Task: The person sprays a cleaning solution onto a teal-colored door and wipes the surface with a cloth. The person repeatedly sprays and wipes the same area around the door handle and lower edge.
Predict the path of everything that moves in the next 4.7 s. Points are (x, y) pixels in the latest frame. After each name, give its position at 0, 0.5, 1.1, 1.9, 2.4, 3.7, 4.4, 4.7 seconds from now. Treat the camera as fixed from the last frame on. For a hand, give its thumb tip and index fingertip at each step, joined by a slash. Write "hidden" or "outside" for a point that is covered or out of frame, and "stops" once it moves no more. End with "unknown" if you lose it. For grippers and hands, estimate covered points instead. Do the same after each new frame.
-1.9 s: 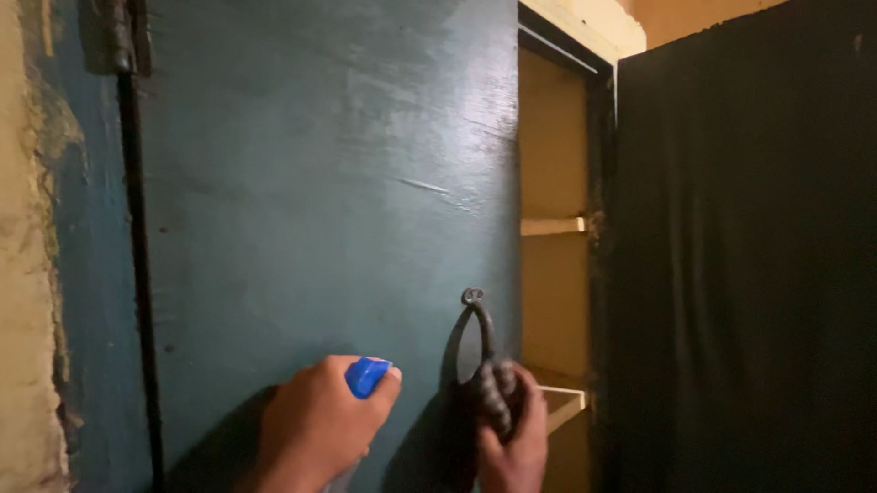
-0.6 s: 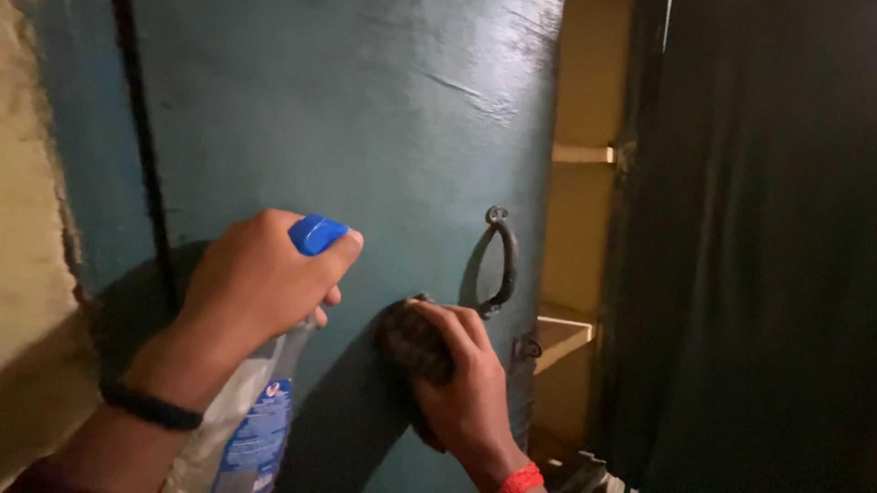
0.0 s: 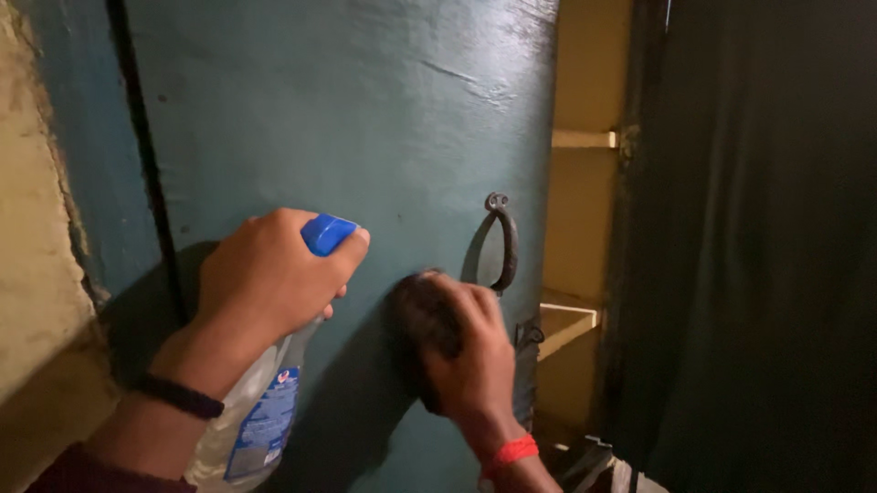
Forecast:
clear spray bottle with blue nozzle: (274, 370) (283, 380) (316, 436) (318, 476) (355, 482) (399, 486) (421, 464) (426, 465)
gray checked cloth: (425, 326) (437, 325) (442, 326) (484, 432) (479, 461) (503, 442) outside (521, 457)
left hand: (362, 236)/(335, 285) (366, 239)/(335, 269) (333, 333)/(338, 341) (377, 366)/(362, 396) (415, 383)/(397, 392) (450, 400)/(432, 413) (459, 403)/(441, 420) (469, 405)/(451, 418)
right hand: (431, 332)/(433, 281) (442, 330)/(444, 278) (429, 335)/(472, 304) (475, 414)/(511, 406) (480, 448)/(507, 432) (493, 433)/(523, 420) outside (504, 451)/(532, 436)

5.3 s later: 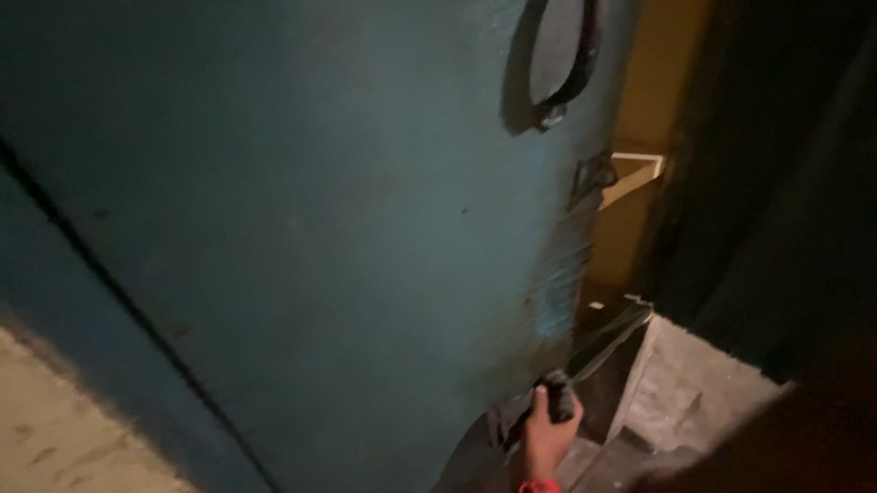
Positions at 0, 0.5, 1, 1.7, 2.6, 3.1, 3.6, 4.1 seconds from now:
gray checked cloth: (541, 404) (549, 412) (574, 412) (546, 424) (536, 388) (441, 370) (516, 382) (467, 357)
left hand: (569, 398)/(544, 385) (581, 411)/(552, 401) (547, 428)/(521, 403) outside/(536, 450) (392, 402)/(358, 428) (383, 385)/(363, 417) (357, 401)/(341, 425) (335, 385)/(313, 432)
right hand: (542, 386)/(563, 391) (550, 394)/(572, 397) (552, 395)/(576, 399) (543, 399)/(565, 402) (531, 374)/(557, 368) (430, 377)/(453, 335) (509, 369)/(538, 356) (447, 356)/(482, 328)

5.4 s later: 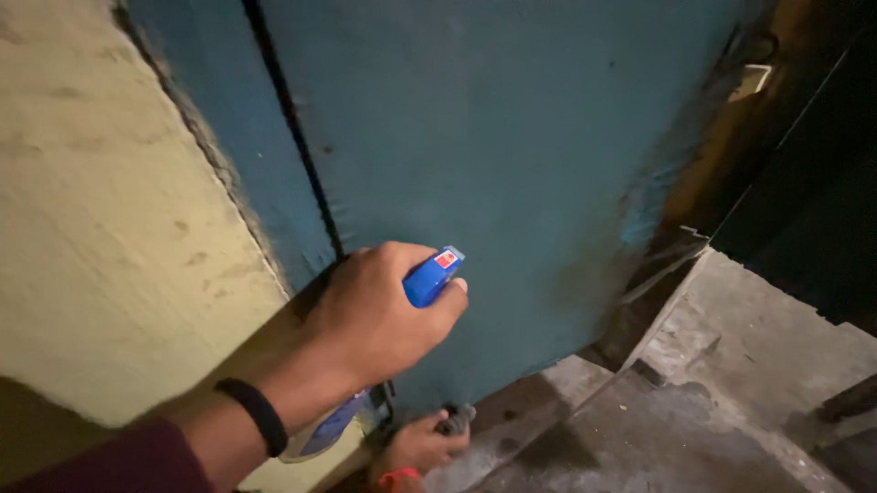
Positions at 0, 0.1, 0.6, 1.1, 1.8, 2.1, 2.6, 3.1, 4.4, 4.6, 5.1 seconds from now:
clear spray bottle with blue nozzle: (367, 370) (359, 370) (397, 315) (423, 286) (429, 293) (432, 276) (430, 284) (434, 281) (448, 273) (445, 270) (424, 264)
gray checked cloth: (454, 420) (452, 427) (526, 201) (590, 279) (591, 277) (576, 190) (591, 242) (564, 195) (556, 178) (595, 256) (545, 179)
left hand: (461, 280)/(422, 307) (453, 280)/(416, 309) (490, 195)/(458, 221) (511, 166)/(473, 204) (517, 172)/(474, 214) (519, 168)/(481, 207) (519, 166)/(478, 207) (520, 168)/(484, 208) (542, 153)/(501, 185) (539, 146)/(495, 188) (511, 125)/(474, 165)
right hand: (441, 412)/(462, 428) (441, 423)/(460, 444) (494, 206)/(553, 177) (584, 266)/(614, 264) (594, 250)/(617, 248) (593, 175)/(594, 161) (584, 227)/(634, 231) (550, 180)/(603, 163) (530, 182)/(596, 148) (598, 225)/(637, 231) (506, 182)/(583, 145)

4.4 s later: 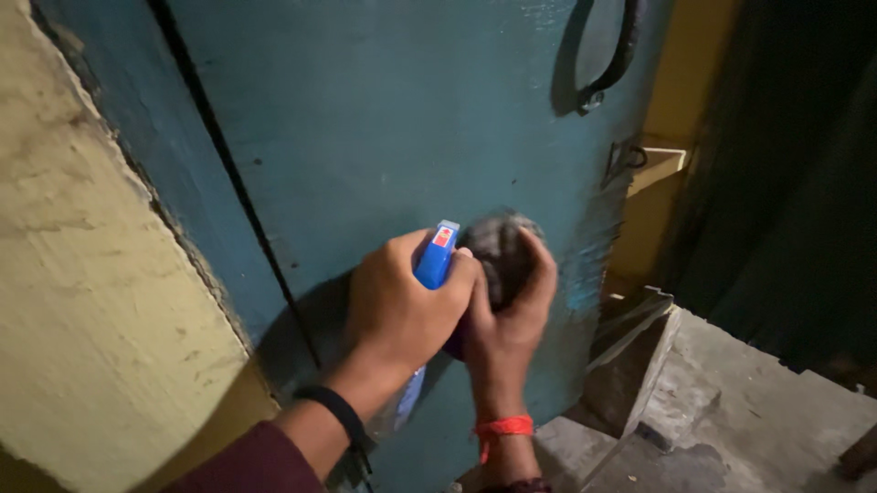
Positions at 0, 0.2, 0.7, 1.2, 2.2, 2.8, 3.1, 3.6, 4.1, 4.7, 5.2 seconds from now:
clear spray bottle with blue nozzle: (408, 342) (406, 340) (388, 336) (338, 356) (257, 358) (268, 352) (289, 360) (321, 350) (330, 349) stops
gray checked cloth: (496, 260) (554, 319) (484, 263) (592, 291) (458, 245) (399, 261) (548, 274) (490, 266) (532, 260) (455, 267) (572, 307)
left hand: (469, 248)/(445, 271) (467, 242)/(440, 274) (442, 231)/(421, 259) (398, 234)/(383, 280) (298, 222)/(299, 249) (303, 214)/(299, 240) (333, 225)/(327, 256) (366, 221)/(365, 255) (370, 219)/(376, 254) (374, 215)/(378, 249) (382, 219)/(381, 255)
right hand: (476, 264)/(524, 235) (551, 292)/(587, 295) (455, 267)/(510, 236) (585, 261)/(621, 260) (429, 244)/(482, 200) (369, 272)/(423, 221) (532, 256)/(579, 244) (466, 260)/(521, 230) (512, 257)/(562, 231) (424, 274)/(477, 236) (572, 279)/(606, 288)

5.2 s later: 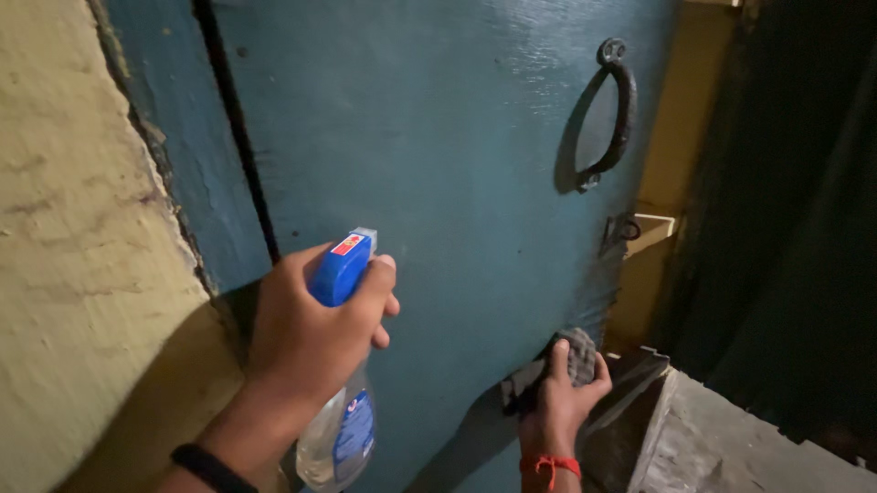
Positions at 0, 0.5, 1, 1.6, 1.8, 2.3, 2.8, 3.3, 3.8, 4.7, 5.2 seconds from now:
clear spray bottle with blue nozzle: (340, 377) (347, 366) (336, 340) (342, 323) (343, 324) (385, 326) (359, 329) (314, 317) (326, 326) (328, 335) (321, 334)
gray checked cloth: (565, 363) (413, 319) (571, 334) (570, 220) (526, 215) (529, 233) (524, 232) (500, 222) (453, 235) (535, 236) (457, 251)
left hand: (396, 256)/(390, 291) (385, 241)/(390, 270) (396, 207)/(390, 233) (384, 196)/(382, 225) (382, 196)/(385, 226) (410, 205)/(411, 237) (385, 203)/(379, 228) (359, 186)/(356, 220) (359, 180)/(360, 204) (371, 189)/(369, 226) (367, 184)/(364, 217)
right hand: (565, 334)/(597, 345) (378, 341)/(420, 299) (563, 314)/(599, 313) (546, 209)/(595, 186) (493, 204)/(541, 168) (506, 222)/(549, 186) (497, 217)/(549, 189) (478, 227)/(519, 186) (432, 251)/(469, 198) (509, 228)/(564, 190) (446, 276)/(466, 224)

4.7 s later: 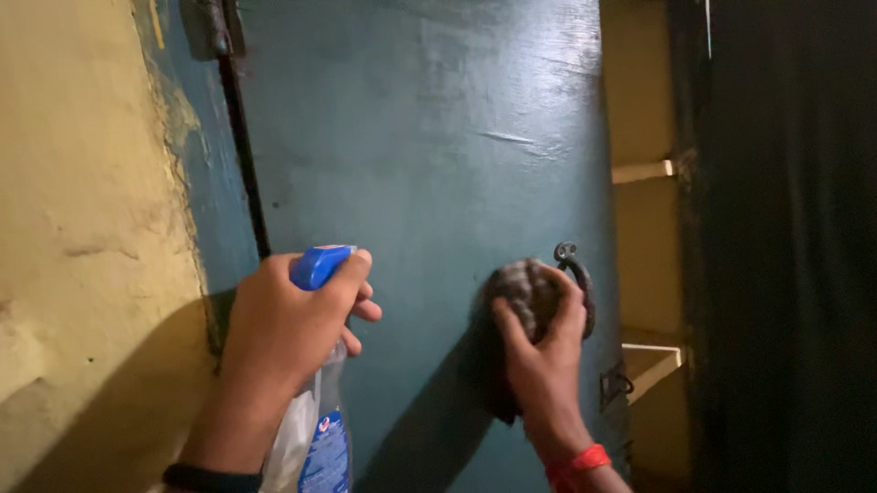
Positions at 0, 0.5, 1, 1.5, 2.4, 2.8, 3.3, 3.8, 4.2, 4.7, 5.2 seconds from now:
gray checked cloth: (526, 307) (450, 316) (535, 302) (435, 315) (444, 311) (550, 303) (434, 315) (538, 297) (468, 302) (521, 297) (487, 305)
right hand: (500, 299)/(545, 262) (441, 343)/(457, 287) (512, 300)/(557, 264) (428, 350)/(442, 289) (436, 340)/(450, 280) (527, 304)/(569, 269) (426, 345)/(439, 280) (517, 297)/(565, 259) (447, 310)/(479, 257) (496, 300)/(535, 248) (467, 308)/(502, 261)

